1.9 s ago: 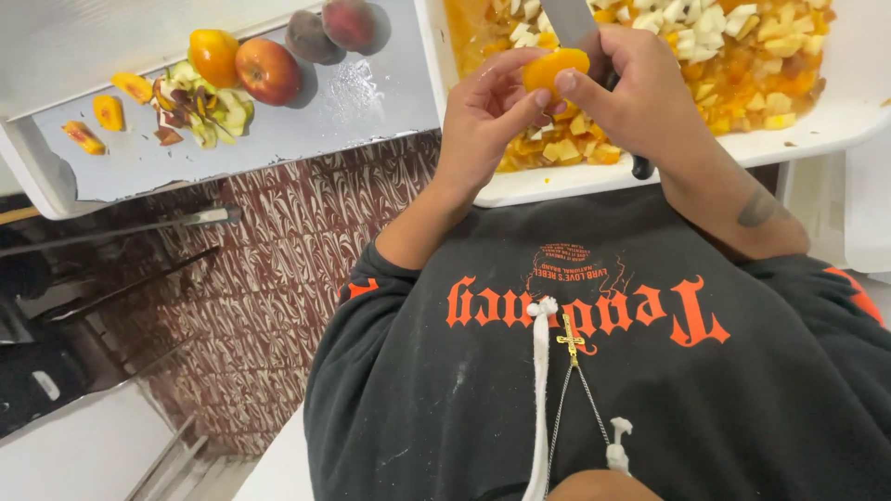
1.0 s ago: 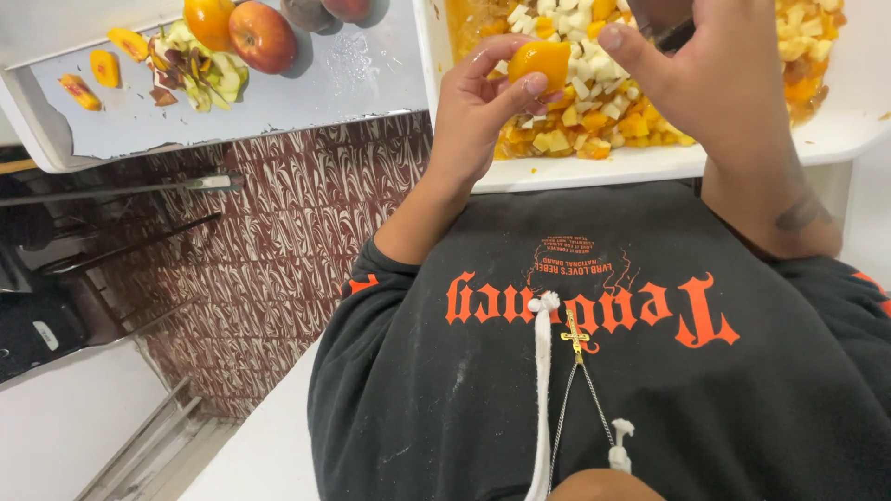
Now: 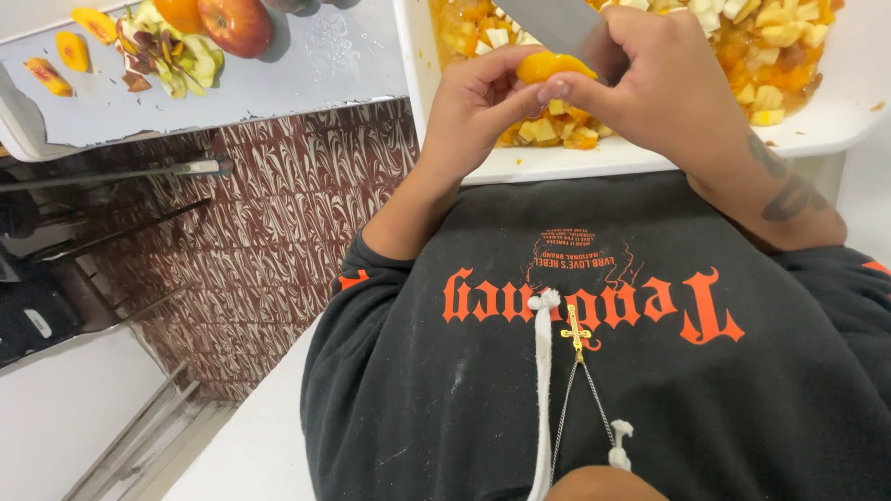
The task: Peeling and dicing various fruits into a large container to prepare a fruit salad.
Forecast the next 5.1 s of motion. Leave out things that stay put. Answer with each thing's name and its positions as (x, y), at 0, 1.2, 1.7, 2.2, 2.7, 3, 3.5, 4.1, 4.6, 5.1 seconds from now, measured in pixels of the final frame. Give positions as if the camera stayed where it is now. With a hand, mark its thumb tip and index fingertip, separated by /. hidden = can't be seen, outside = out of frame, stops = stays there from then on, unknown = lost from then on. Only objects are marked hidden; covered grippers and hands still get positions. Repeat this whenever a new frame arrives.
large kitchen knife with black handle: (564, 24) outside (586, 25) (574, 24) (566, 15) outside (550, 3) outside (564, 11) outside
peeled peach piece: (554, 68) (499, 56) (532, 64) (555, 60) (556, 52) (562, 39) (560, 37) (548, 52) (534, 79) (547, 71)
left hand: (552, 87)/(558, 64) (529, 50)/(531, 48) (533, 72)/(547, 52) (548, 77)/(561, 55) (549, 71)/(554, 46) (556, 49)/(564, 27) (557, 46)/(557, 48) (546, 34)/(524, 58) (561, 36)/(573, 61) (566, 51)/(581, 47)
right hand: (538, 80)/(608, 83) (595, 19)/(619, 41) (553, 60)/(598, 63) (542, 75)/(595, 75) (557, 76)/(601, 79) (562, 55)/(604, 71) (574, 47)/(589, 92) (589, 30)/(633, 60) (574, 44)/(646, 59) (575, 43)/(649, 54)

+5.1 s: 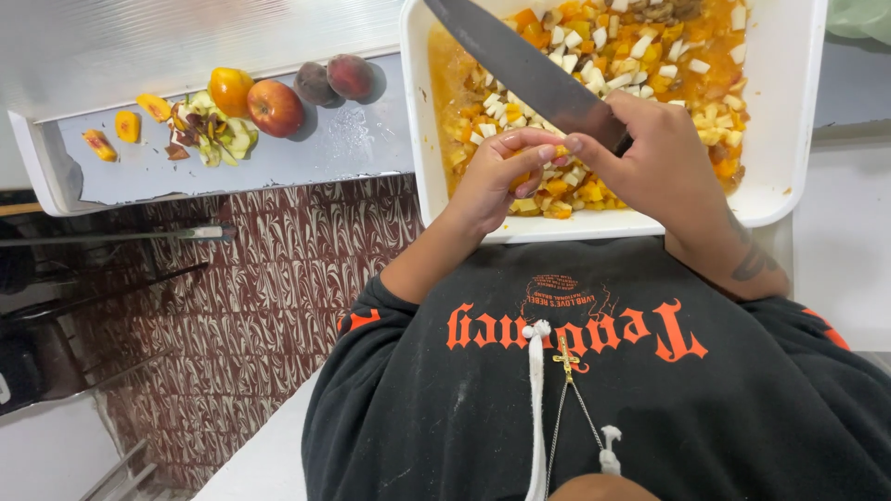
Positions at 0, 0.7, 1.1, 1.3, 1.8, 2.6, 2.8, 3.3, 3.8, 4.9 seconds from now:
large kitchen knife with black handle: (557, 95) (563, 112) (570, 112) (611, 115) (591, 122) (538, 140) (542, 136) (555, 135) (539, 138) (582, 142)
peeled peach piece: (536, 163) (539, 153) (533, 155) (504, 157) (532, 149) (556, 169) (556, 166) (550, 168) (550, 168) (554, 155)
left hand: (551, 149)/(562, 147) (550, 154)/(560, 142) (547, 153)/(555, 144) (526, 163)/(516, 123) (539, 167)/(548, 152) (554, 181)/(544, 198) (553, 184)/(532, 199) (552, 181)/(554, 179) (544, 183)/(511, 194) (550, 168)/(566, 157)
right hand: (557, 144)/(615, 154) (544, 149)/(577, 149) (553, 145)/(582, 152) (583, 125)/(621, 129) (566, 142)/(597, 143) (539, 177)/(590, 184) (541, 173)/(588, 181) (531, 180)/(586, 168) (532, 183)/(582, 176) (545, 169)/(583, 153)

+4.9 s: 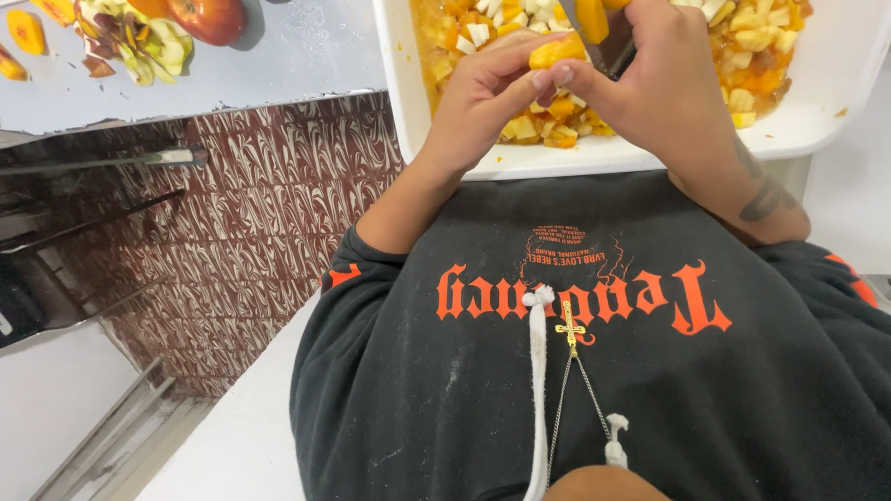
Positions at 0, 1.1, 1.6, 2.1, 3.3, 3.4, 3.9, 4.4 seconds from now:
large kitchen knife with black handle: (596, 33) (587, 26) (570, 25) (561, 21) (571, 17) (569, 17) (552, 19) outside
peeled peach piece: (558, 53) (566, 58) (569, 58) (564, 60) (576, 44) (577, 45) (582, 45) outside
left hand: (553, 73)/(574, 56) (555, 78)/(549, 49) (552, 78)/(554, 54) (553, 76)/(551, 58) (556, 75)/(552, 50) (555, 75)/(553, 51) (556, 69)/(541, 59) (537, 51)/(529, 24)
right hand: (546, 73)/(595, 49) (537, 75)/(597, 47) (553, 78)/(594, 50) (542, 74)/(604, 55) (544, 74)/(601, 58) (545, 77)/(601, 61) (547, 62)/(607, 71) (579, 34)/(612, 33)

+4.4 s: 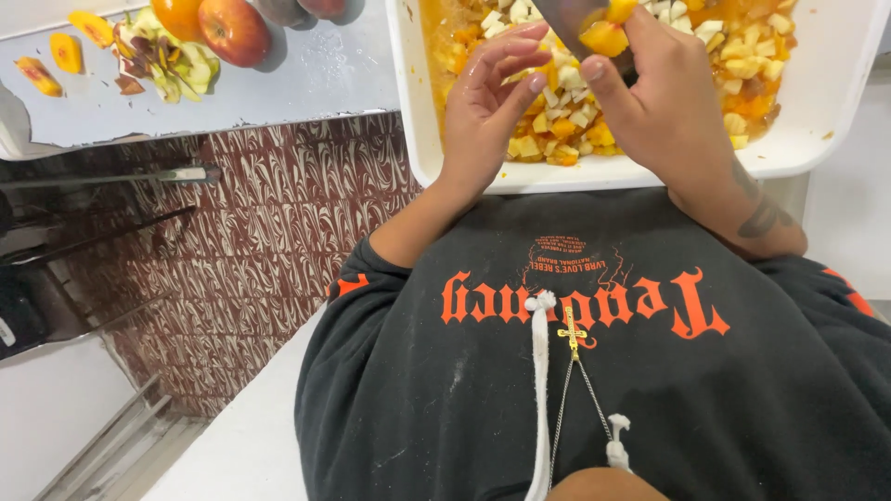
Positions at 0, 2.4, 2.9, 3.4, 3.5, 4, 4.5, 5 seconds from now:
large kitchen knife with black handle: (578, 24) hidden (649, 91) (504, 31) (513, 27) (526, 39) (581, 54) (579, 65)
peeled peach piece: (67, 52) hidden hidden (355, 33) (389, 30) (479, 48) (494, 54) (523, 55)
left hand: (542, 80)/(535, 57) (148, 86)/(145, 81) (167, 40)/(163, 36) (437, 69)/(440, 32) (459, 69)/(465, 35) (502, 85)/(506, 53) (516, 83)/(517, 49) (527, 89)/(529, 57)

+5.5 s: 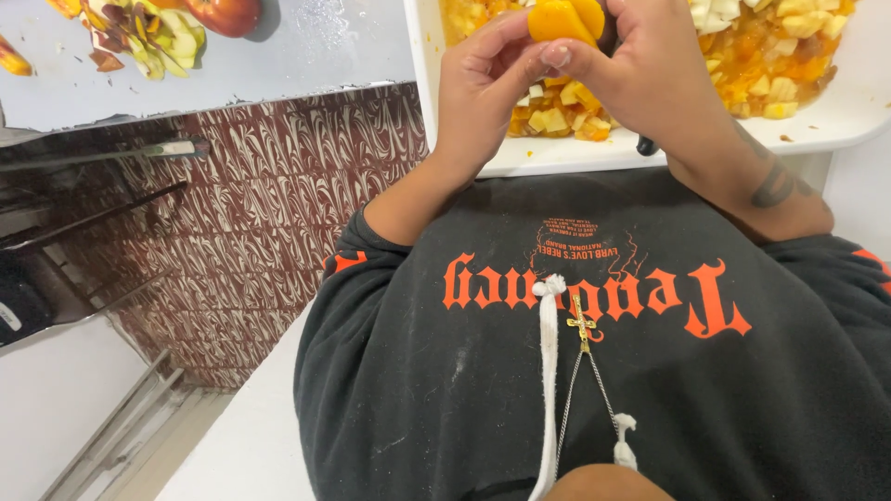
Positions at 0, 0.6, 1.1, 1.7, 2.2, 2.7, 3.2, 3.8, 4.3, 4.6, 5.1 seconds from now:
large kitchen knife with black handle: (604, 25) outside outside outside (491, 5) outside (455, 4) outside outside outside outside
peeled peach piece: (564, 22) (546, 20) outside (529, 15) (515, 16) (480, 4) outside outside outside outside outside
left hand: (554, 51)/(558, 19) outside outside outside outside outside outside outside outside outside outside
right hand: (552, 57)/(583, 54) (537, 38)/(566, 59) (534, 13)/(573, 72) (538, 13)/(568, 90) (522, 17)/(553, 105) (561, 79)/(591, 96) (554, 51)/(553, 44) (567, 30)/(581, 43) (548, 38)/(577, 55) (538, 69)/(556, 62) (618, 17)/outside

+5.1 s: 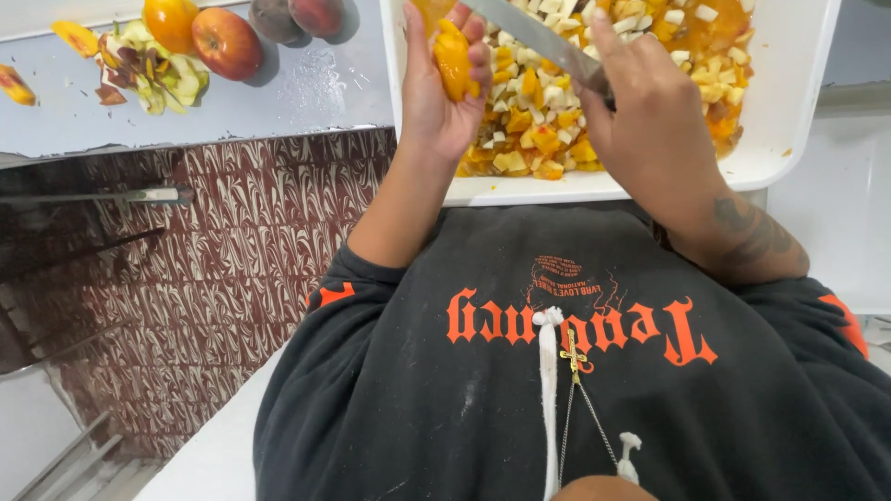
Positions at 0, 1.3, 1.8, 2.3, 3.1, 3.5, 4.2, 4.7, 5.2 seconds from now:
large kitchen knife with black handle: (546, 42) (513, 91) (503, 79) (504, 65) (490, 72) (493, 79) (513, 53) (505, 67) (559, 36)
peeled peach piece: (452, 60) (499, 63) (502, 70) (498, 70) (490, 66) (492, 65) (493, 67) (492, 63) (495, 75)
left hand: (404, 9)/(458, 12) (463, 23)/(511, 16) (459, 26)/(496, 28) (465, 30)/(497, 22) (458, 20)/(486, 14) (452, 23)/(495, 17) (464, 22)/(509, 3) (446, 26)/(480, 21) (486, 21)/(485, 8)
right hand: (583, 87)/(588, 20) (577, 79)/(610, 82) (562, 103)/(583, 113) (569, 78)/(610, 85) (559, 95)/(591, 106) (555, 96)/(584, 108) (561, 84)/(591, 94) (561, 92)/(578, 105) (576, 49)/(604, 61)

